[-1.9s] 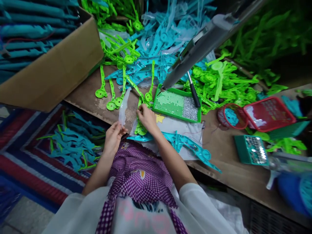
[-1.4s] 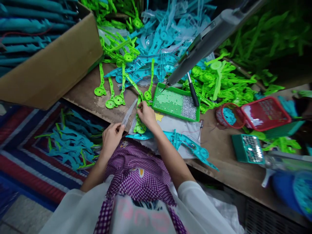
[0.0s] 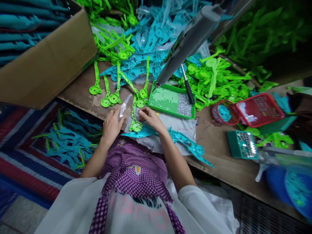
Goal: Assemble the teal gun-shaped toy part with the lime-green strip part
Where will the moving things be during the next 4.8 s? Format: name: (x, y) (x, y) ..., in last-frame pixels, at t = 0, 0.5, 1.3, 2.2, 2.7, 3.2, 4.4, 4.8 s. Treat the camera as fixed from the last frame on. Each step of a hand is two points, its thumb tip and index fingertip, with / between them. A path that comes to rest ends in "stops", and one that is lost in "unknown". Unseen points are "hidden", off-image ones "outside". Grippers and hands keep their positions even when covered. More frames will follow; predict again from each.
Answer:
clear curved plastic piece: (123, 107) (122, 108) (119, 99) (128, 107) (129, 108) (129, 108) (127, 117) (127, 117)
left hand: (123, 116)/(122, 107) (121, 115)/(121, 106) (120, 109)/(116, 103) (130, 112)/(126, 102) (129, 113)/(127, 103) (129, 109)/(131, 103) (133, 104)/(133, 105) (133, 104)/(133, 104)
right hand: (138, 112)/(139, 113) (149, 111)/(147, 111) (134, 103)/(136, 103) (134, 106)/(133, 104) (141, 106)/(136, 104) (140, 114)/(135, 110) (133, 114)/(134, 112) (141, 117)/(140, 116)

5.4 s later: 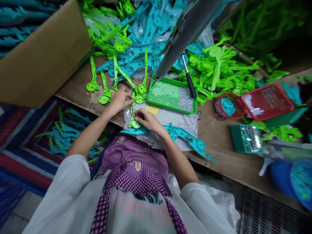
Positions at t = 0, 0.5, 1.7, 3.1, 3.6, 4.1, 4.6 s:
clear curved plastic piece: (126, 113) (127, 101) (121, 99) (130, 105) (133, 106) (132, 107) (130, 104)
left hand: (132, 100)/(132, 99) (127, 111)/(127, 110) (122, 106)/(121, 102) (132, 113)/(127, 100) (134, 114)/(130, 96) (132, 116)/(130, 99) (130, 108)/(131, 104)
right hand: (135, 118)/(134, 115) (136, 115)/(134, 114) (131, 111)/(135, 107) (131, 111)/(134, 106) (133, 110)/(133, 105) (132, 112)/(130, 100) (130, 114)/(127, 102)

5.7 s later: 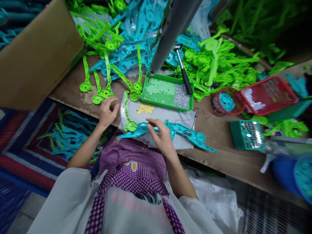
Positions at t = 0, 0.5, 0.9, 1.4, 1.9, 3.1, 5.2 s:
lime-green strip with round end: (124, 79) (124, 79) (124, 82) (120, 92) (128, 113) (126, 113) hidden
left hand: (118, 105)/(118, 101) (113, 106)/(113, 101) (134, 93)/(132, 85) (131, 105)/(123, 97) (125, 131)/(123, 119) (125, 101)/(129, 95) (130, 106)/(135, 99)
right hand: (148, 125)/(145, 120) (154, 132)/(153, 127) (148, 131)/(143, 127) (154, 127)/(152, 122) (133, 126)/(131, 122) (131, 122)/(130, 121) (115, 121)/(106, 114)

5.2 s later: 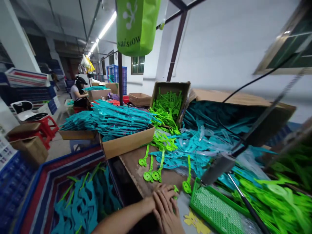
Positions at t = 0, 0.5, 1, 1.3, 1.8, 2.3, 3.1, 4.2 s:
grey electric screwdriver: (218, 169) (218, 169) (221, 166) (229, 179) (222, 176) (224, 177) (192, 166) (231, 183)
left hand: (176, 203)/(182, 198) (175, 202)/(180, 200) (176, 201)/(178, 196) (176, 203)/(178, 196) (176, 204)/(178, 196) (176, 204)/(178, 196) (176, 205)/(179, 197) (176, 229)/(166, 201)
right hand: (156, 209)/(153, 193) (163, 211)/(159, 195) (217, 163)/(223, 156) (224, 168)/(216, 171) (218, 167)/(210, 171) (224, 169)/(213, 170) (182, 159)/(181, 165) (217, 173)/(211, 174)

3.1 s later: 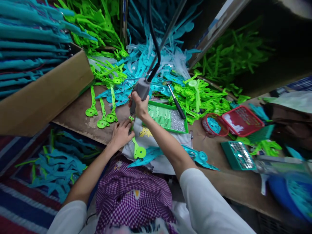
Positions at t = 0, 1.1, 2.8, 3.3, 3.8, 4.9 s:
clear curved plastic piece: hidden (131, 135) hidden (132, 129) (132, 128) hidden
lime-green strip with round end: (135, 142) (136, 139) (137, 146) (136, 134) (137, 131) hidden
grey electric screwdriver: (139, 95) (172, 94) (141, 123) (200, 105) (183, 98) (184, 142)
left hand: (132, 131)/(133, 124) (134, 148)/(124, 135) (135, 144)/(129, 131) (147, 150)/(145, 148) (147, 145)/(144, 145) unknown
right hand: (128, 90)/(129, 98) (162, 89)/(156, 92) (129, 121)/(130, 123) (179, 101)/(169, 108) (169, 97)/(159, 100) (156, 150)/(142, 138)

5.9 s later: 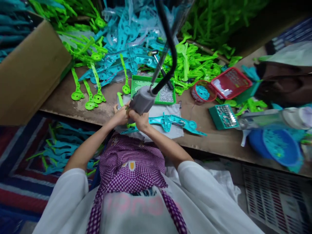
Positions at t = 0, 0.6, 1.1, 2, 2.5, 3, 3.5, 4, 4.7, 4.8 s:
clear curved plastic piece: (117, 105) (100, 102) (106, 104) stops
lime-green strip with round end: (122, 105) (106, 104) (112, 105) stops
teal gun-shaped toy part: (165, 122) (157, 114) (156, 118) (159, 119) (160, 119) (168, 119) (157, 121) stops
grey electric screwdriver: (141, 103) (163, 29) stops
thin red wire: hidden (199, 101) (199, 101) (188, 104) (231, 116) (213, 120) stops
left hand: (132, 118)/(134, 116) (121, 118)/(120, 114) (126, 122)/(127, 115) (127, 122)/(127, 115) (127, 122)/(127, 114) (147, 121)/(146, 111) (156, 123)/(158, 118) (159, 118)/(156, 117) (159, 120)/(156, 121) (159, 120)/(156, 122)
right hand: (124, 110)/(125, 109) (156, 102)/(165, 85) (178, 125)/(174, 123) (184, 103)/(185, 102) (266, 112)/(266, 109) (217, 123)/(217, 116) (166, 124)/(162, 122) (165, 119)/(162, 114) (165, 121)/(160, 119) (162, 119)/(156, 118)

